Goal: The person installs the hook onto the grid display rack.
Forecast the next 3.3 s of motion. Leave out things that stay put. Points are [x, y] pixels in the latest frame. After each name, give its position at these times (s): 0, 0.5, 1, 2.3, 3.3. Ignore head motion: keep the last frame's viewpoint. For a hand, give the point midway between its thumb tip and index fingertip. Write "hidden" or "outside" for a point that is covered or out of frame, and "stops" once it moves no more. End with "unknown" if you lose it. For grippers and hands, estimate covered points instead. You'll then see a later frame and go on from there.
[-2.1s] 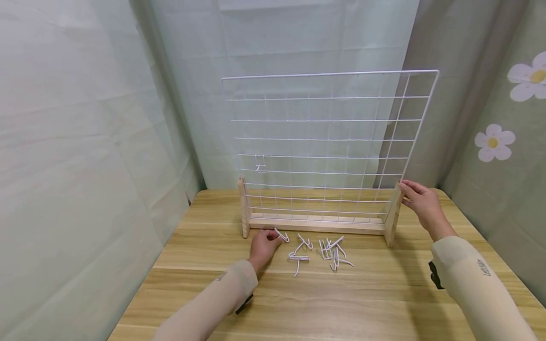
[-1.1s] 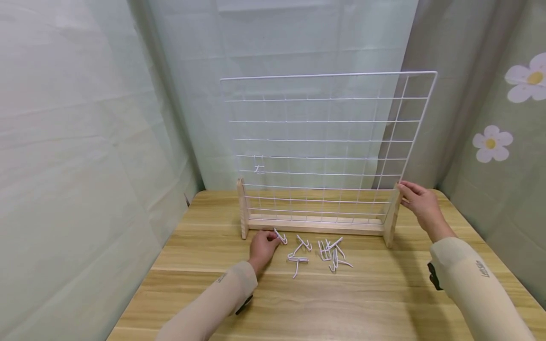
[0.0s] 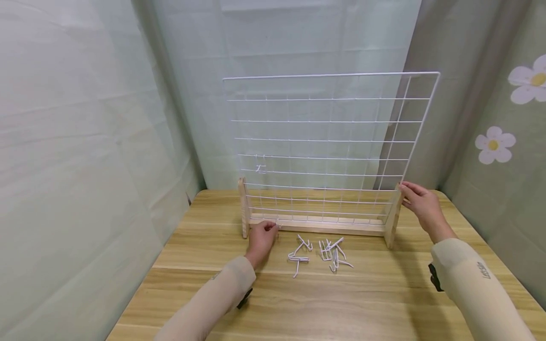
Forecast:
white metal hook: [276, 224] [277, 219] [283, 213] [279, 179] [281, 164]
left hand: [269, 227] [271, 223] [274, 216] [271, 182] [271, 165]

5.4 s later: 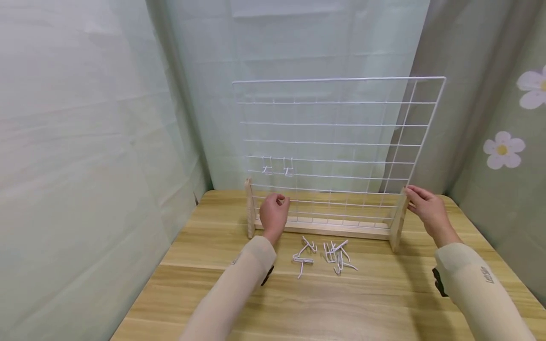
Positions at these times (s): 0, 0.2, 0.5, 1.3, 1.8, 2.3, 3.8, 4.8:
left hand: [277, 199] [276, 204] [278, 216] [281, 243] [285, 256] [285, 253] [293, 263] [291, 261]

